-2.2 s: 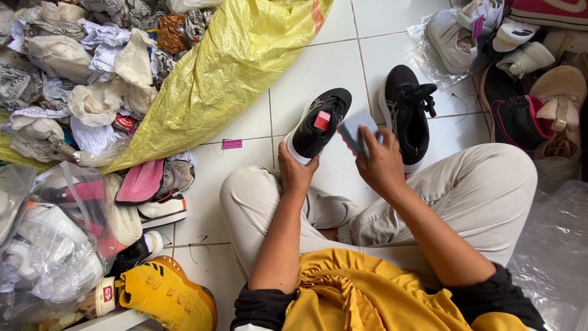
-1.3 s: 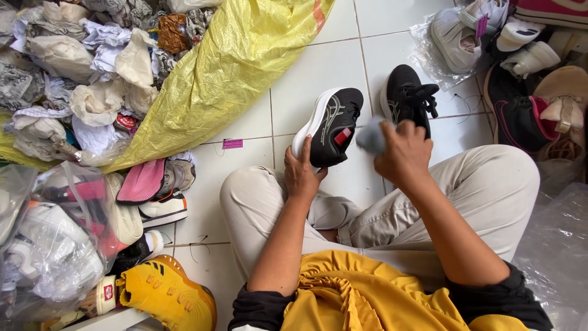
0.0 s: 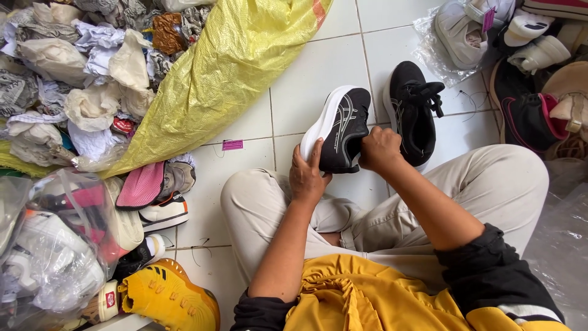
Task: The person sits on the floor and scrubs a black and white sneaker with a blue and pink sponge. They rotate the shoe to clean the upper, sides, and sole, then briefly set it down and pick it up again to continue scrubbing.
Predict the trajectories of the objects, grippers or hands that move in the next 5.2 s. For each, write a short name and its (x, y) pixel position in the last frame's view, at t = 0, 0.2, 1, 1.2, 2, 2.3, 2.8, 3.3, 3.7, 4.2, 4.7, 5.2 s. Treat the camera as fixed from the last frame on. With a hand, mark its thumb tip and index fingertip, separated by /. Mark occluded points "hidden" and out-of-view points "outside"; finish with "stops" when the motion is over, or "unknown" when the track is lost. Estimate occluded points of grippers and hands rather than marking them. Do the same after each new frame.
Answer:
black and white sneaker: (337, 128) (338, 127) (330, 126) (343, 117) (336, 132) (331, 128) (321, 122) (321, 118) (321, 119) (324, 122) (334, 132) (328, 127)
blue and pink sponge: hidden hidden (369, 138) (312, 146) (368, 87) (370, 87) (353, 108) (338, 133) (325, 168) (331, 198) (380, 95) (341, 139)
left hand: (327, 173)/(320, 139) (327, 173)/(318, 139) (320, 172)/(311, 140) (318, 170)/(316, 144) (312, 168)/(324, 143) (309, 166)/(315, 137) (316, 163)/(293, 139) (324, 148)/(298, 141) (313, 143)/(301, 142) (303, 139)/(301, 141) (307, 140)/(305, 149) (303, 142)/(301, 148)
right hand: (367, 153)/(371, 142) (365, 165)/(366, 142) (381, 150)/(377, 124) (322, 168)/(311, 143) (371, 105)/(374, 86) (371, 106)/(376, 86) (348, 117)/(361, 102) (332, 141)/(344, 130) (325, 183)/(333, 160) (341, 204)/(330, 187) (368, 108)/(388, 91) (325, 159)/(348, 137)

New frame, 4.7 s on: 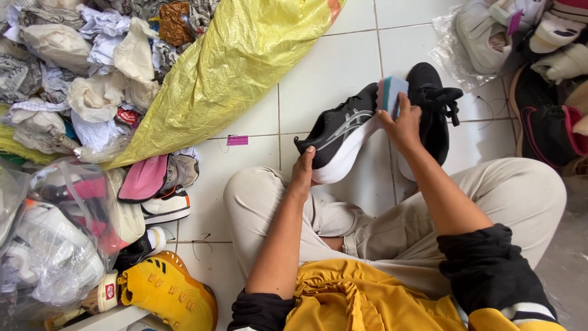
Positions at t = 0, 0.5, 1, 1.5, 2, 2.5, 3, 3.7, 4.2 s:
black and white sneaker: (342, 134) (337, 128) (348, 132) (340, 125) (338, 126) (335, 127) (332, 126) (341, 137) (347, 134)
blue and pink sponge: (392, 97) (349, 142) (328, 190) (347, 170) (333, 177) (335, 180) (354, 196) (372, 93) (391, 79)
left hand: (314, 142)/(311, 149) (309, 143)/(307, 147) (320, 148)/(317, 153) (311, 148)/(331, 158) (310, 150)/(334, 161) (307, 152)/(336, 164) (317, 150)/(331, 155) (340, 160)/(326, 157) (336, 160)/(323, 145)
right hand: (379, 111)/(402, 93) (331, 162)/(356, 140) (318, 212)/(335, 180) (354, 189)/(356, 162) (340, 204)/(334, 177) (351, 201)/(337, 181) (367, 223)/(357, 190) (379, 116)/(376, 92) (395, 97)/(396, 74)

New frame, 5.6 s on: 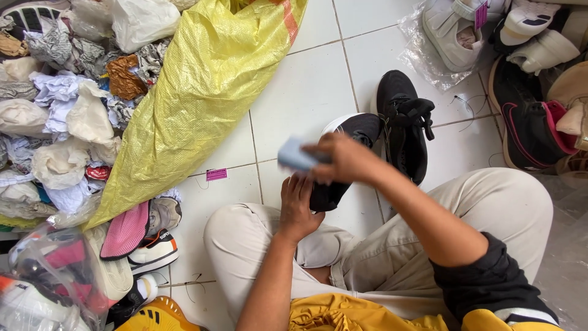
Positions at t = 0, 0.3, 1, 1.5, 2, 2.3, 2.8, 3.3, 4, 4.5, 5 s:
black and white sneaker: (345, 158) (337, 167) (331, 167) (326, 152) (326, 152) (324, 148) (325, 161) (318, 166) (325, 169) (312, 163) (308, 150)
blue and pink sponge: (301, 155) (340, 116) (321, 123) (331, 111) (333, 108) (353, 101) (298, 157) (359, 111) (306, 153) (362, 113) (363, 113)
left hand: (320, 204)/(314, 175) (321, 209)/(322, 176) (308, 208)/(309, 171) (246, 182)/(236, 164) (198, 201)/(190, 213) (298, 179)/(277, 139) (302, 190)/(299, 183) (316, 205)/(314, 206) (326, 214)/(326, 217) (297, 195)/(299, 197) (287, 184)/(263, 166)
right hand: (311, 173)/(305, 149) (347, 133)/(344, 115) (329, 138)/(320, 120) (339, 129)/(334, 109) (339, 128)/(335, 107) (359, 121)/(366, 95) (307, 174)/(299, 151) (362, 129)/(363, 110) (316, 172)/(309, 151) (362, 130)/(368, 112) (360, 129)/(369, 114)

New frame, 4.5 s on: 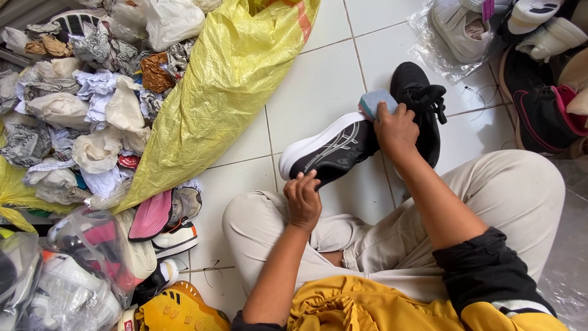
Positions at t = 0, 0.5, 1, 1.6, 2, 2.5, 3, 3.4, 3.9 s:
black and white sneaker: (331, 150) (325, 141) (326, 143) (317, 138) (314, 144) (313, 149) (324, 155) (329, 154) (328, 142)
blue and pink sponge: (378, 105) (379, 105) (372, 116) (309, 175) (354, 121) (348, 119) (346, 126) (375, 103) (299, 176)
left hand: (316, 181)/(318, 182) (306, 174)/(283, 156) (315, 169)/(268, 154) (298, 160)/(289, 161) (304, 157)/(293, 156) (292, 159)/(293, 163) (311, 162)/(295, 160) (313, 162)/(298, 157) (297, 159)/(289, 160)
right hand: (378, 122)/(384, 104) (376, 121)/(385, 105) (372, 118)/(383, 111) (329, 185)/(312, 161) (358, 143)/(363, 115) (346, 140)/(361, 115) (358, 144)/(352, 120) (375, 120)/(387, 99) (314, 198)/(307, 169)

